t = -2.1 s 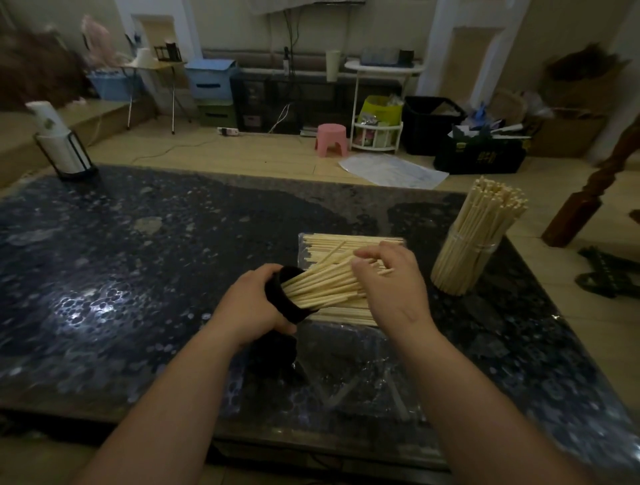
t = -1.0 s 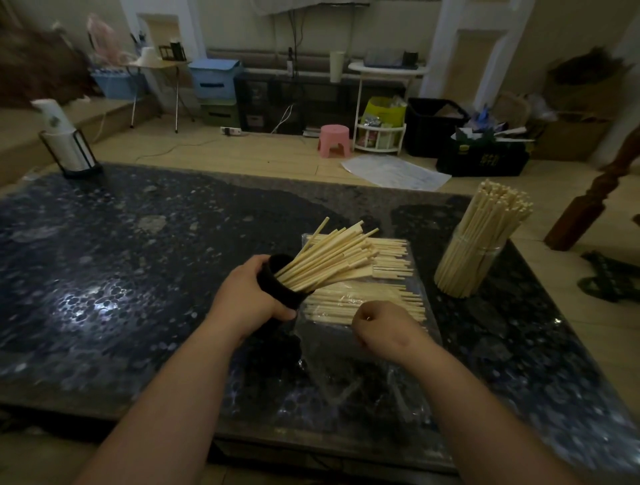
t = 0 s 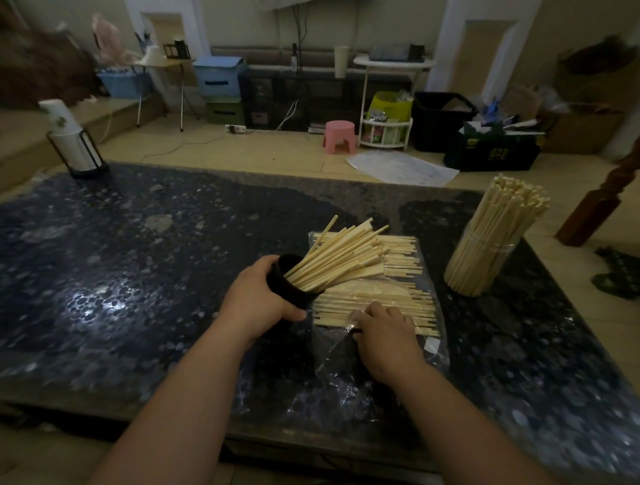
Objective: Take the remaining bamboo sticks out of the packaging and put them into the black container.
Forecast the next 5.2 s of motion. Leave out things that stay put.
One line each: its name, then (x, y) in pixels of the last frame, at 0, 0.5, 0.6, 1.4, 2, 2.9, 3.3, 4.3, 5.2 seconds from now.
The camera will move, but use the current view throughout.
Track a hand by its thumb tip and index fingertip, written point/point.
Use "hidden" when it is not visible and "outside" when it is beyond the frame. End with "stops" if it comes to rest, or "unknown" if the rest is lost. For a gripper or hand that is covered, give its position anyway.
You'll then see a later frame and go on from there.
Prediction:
black cylindrical container: (287, 284) (289, 284) (289, 284) (288, 285) (285, 285) (285, 288) (288, 293) (292, 298) (283, 285)
bunch of bamboo sticks: (374, 326) (375, 330) (376, 335) (387, 341) (400, 288) (422, 255) (398, 260) (352, 276) hidden
left hand: (306, 319)/(287, 260) (306, 317)/(290, 259) (307, 316)/(288, 258) (309, 315)/(289, 263) (304, 317)/(283, 263) (300, 319)/(281, 267) (302, 326)/(292, 269) (305, 333)/(301, 273) (301, 317)/(282, 261)
right hand: (352, 328)/(350, 311) (349, 329)/(348, 314) (346, 334)/(345, 317) (355, 338)/(353, 319) (385, 266)/(393, 283) (403, 234)/(399, 231) (366, 239)/(366, 259) (411, 239)/(406, 224) (369, 316)/(367, 326)

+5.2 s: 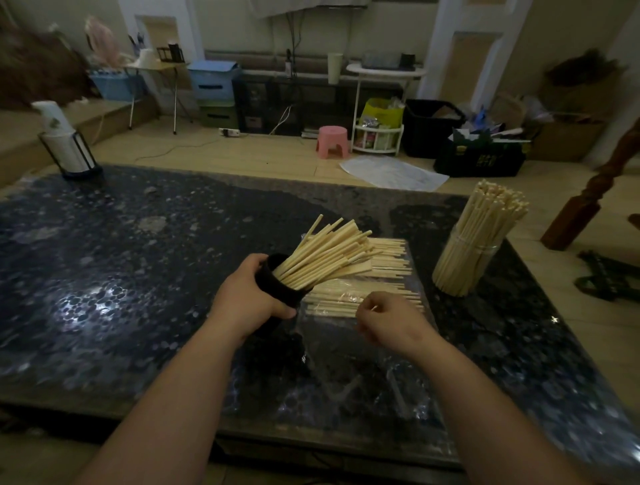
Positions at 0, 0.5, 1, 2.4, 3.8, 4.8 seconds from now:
black cylindrical container: (277, 284) (275, 282) (276, 283) (281, 283) (278, 288) (284, 295)
bunch of bamboo sticks: hidden (363, 314) (364, 316) (372, 336) (381, 279) (366, 268)
left hand: (294, 315)/(276, 261) (292, 313)/(274, 260) (294, 312)/(274, 258) (297, 314)/(282, 260) (293, 320)/(283, 266) (296, 330)/(293, 272)
right hand: (360, 314)/(358, 324) (339, 335)/(343, 301) (337, 326)/(343, 305) (352, 339)/(351, 325) (365, 266)/(366, 269) (342, 256)/(351, 268)

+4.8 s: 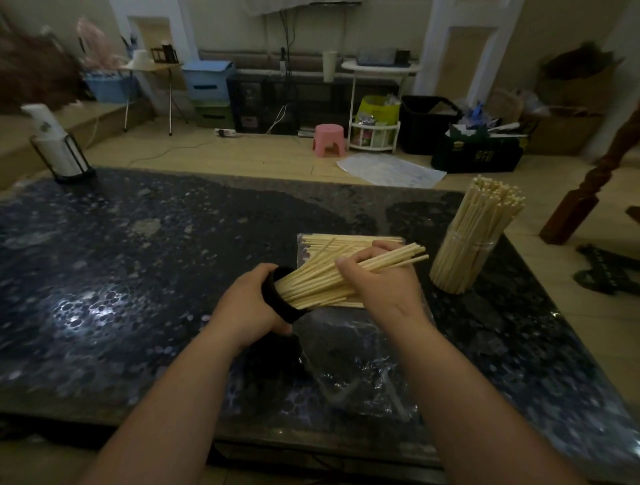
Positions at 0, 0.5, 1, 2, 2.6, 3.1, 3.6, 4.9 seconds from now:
black cylindrical container: (278, 297) (279, 300) (277, 297) (268, 286) stops
bunch of bamboo sticks: (360, 268) (338, 281) (331, 279) hidden hidden hidden hidden hidden
bunch of bamboo sticks: hidden hidden hidden hidden (361, 305) (361, 314) (361, 318) (370, 339)
left hand: (291, 332)/(288, 273) (291, 335)/(289, 276) (290, 333)/(285, 274) (284, 315)/(268, 262) (284, 316)/(267, 261) (286, 315)/(271, 262) stops
right hand: (335, 256)/(345, 268) (344, 252)/(356, 245) (382, 245)/(362, 229) (349, 331)/(338, 325) (339, 320)/(346, 297) (341, 319)/(348, 295) (342, 318)/(347, 303) (354, 337)/(351, 322)

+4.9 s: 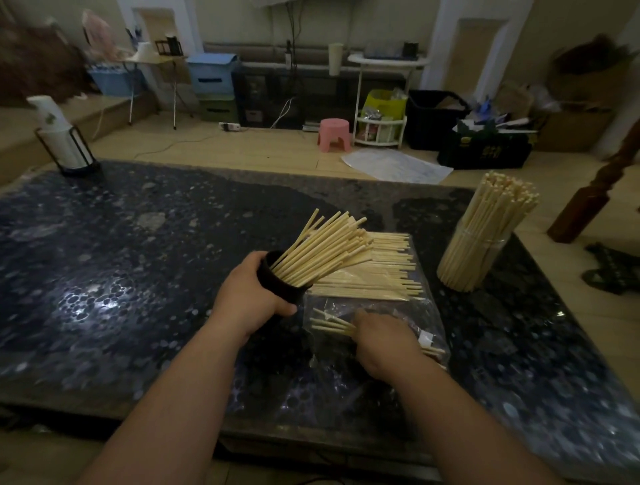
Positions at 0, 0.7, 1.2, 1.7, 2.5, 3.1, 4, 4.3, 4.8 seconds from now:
bunch of bamboo sticks: (376, 336) (392, 290) (406, 242) (412, 238) (367, 263) (333, 273) hidden hidden hidden
left hand: (296, 311)/(278, 257) (293, 312)/(275, 257) (291, 314)/(277, 263) (291, 317)/(276, 263) (295, 319)/(289, 266) (295, 322)/(290, 267) (288, 320)/(279, 268) (289, 313)/(272, 261) (287, 308)/(262, 256)
right hand: (360, 334)/(357, 319) (355, 279)/(374, 294) (392, 226)/(388, 229) (398, 211)/(390, 219) (344, 243)/(359, 262) (365, 241)/(369, 218) (352, 247)/(352, 225) (372, 271)/(366, 272) (349, 330)/(342, 298)

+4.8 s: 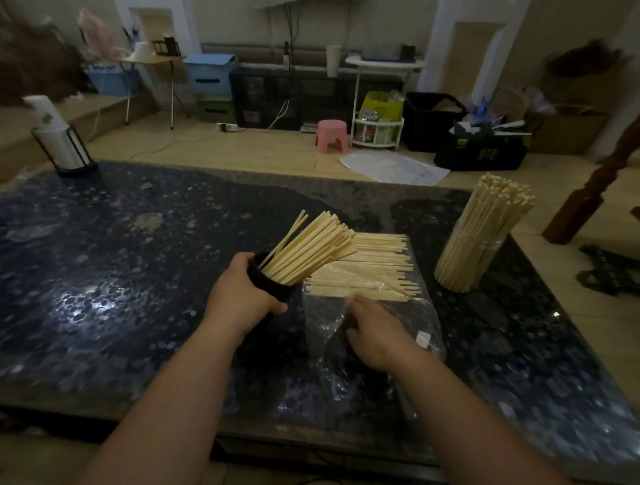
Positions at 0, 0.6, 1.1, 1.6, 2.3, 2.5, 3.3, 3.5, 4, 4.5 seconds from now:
black cylindrical container: (268, 281) (270, 281) (275, 282) (275, 281) (272, 279) (270, 278) (275, 286) (275, 285) (282, 288) (281, 289)
bunch of bamboo sticks: hidden (363, 296) (362, 301) (368, 327) (388, 327) (396, 303) (414, 234) (388, 240) (354, 262) (335, 272)
left hand: (286, 309)/(261, 257) (287, 310)/(261, 257) (292, 310)/(268, 259) (293, 311)/(268, 259) (291, 308)/(267, 257) (288, 307)/(263, 255) (289, 314)/(271, 262) (290, 314)/(272, 261) (295, 320)/(285, 264) (294, 323)/(285, 266)
right hand: (348, 330)/(341, 298) (340, 309)/(352, 284) (343, 306)/(346, 292) (350, 322)/(347, 326) (353, 329)/(353, 317) (360, 307)/(371, 309) (398, 209)/(384, 214) (371, 222)/(374, 229) (344, 246)/(344, 249) (387, 231)/(376, 210)

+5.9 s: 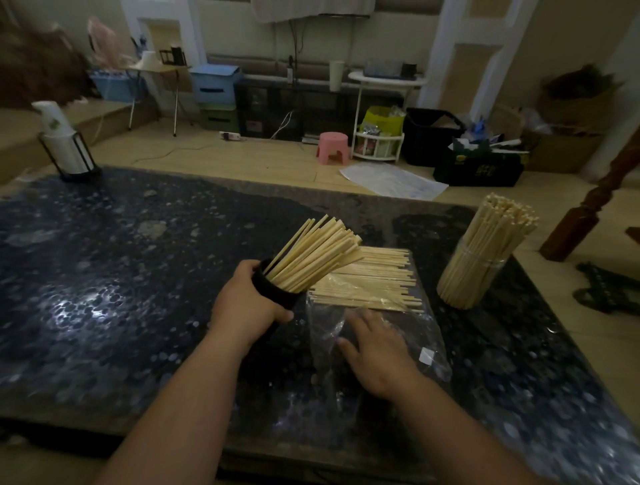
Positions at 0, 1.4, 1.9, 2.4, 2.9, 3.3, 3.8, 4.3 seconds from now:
black cylindrical container: (273, 288) (278, 289) (281, 292) (281, 297) (286, 301) stops
bunch of bamboo sticks: (366, 304) (380, 345) (391, 351) (405, 283) (412, 251) (385, 274) (350, 286) (339, 287)
left hand: (293, 317)/(266, 264) (297, 320)/(272, 266) (300, 324)/(273, 268) (297, 328)/(283, 273) (299, 335)/(294, 279) (301, 338)/(298, 279) stops
right hand: (338, 337)/(347, 306) (351, 338)/(351, 335) (351, 345)/(350, 334) (394, 266)/(399, 280) (408, 230)/(399, 236) (369, 261)/(373, 257) (367, 261)/(376, 248) (382, 250)/(372, 236)

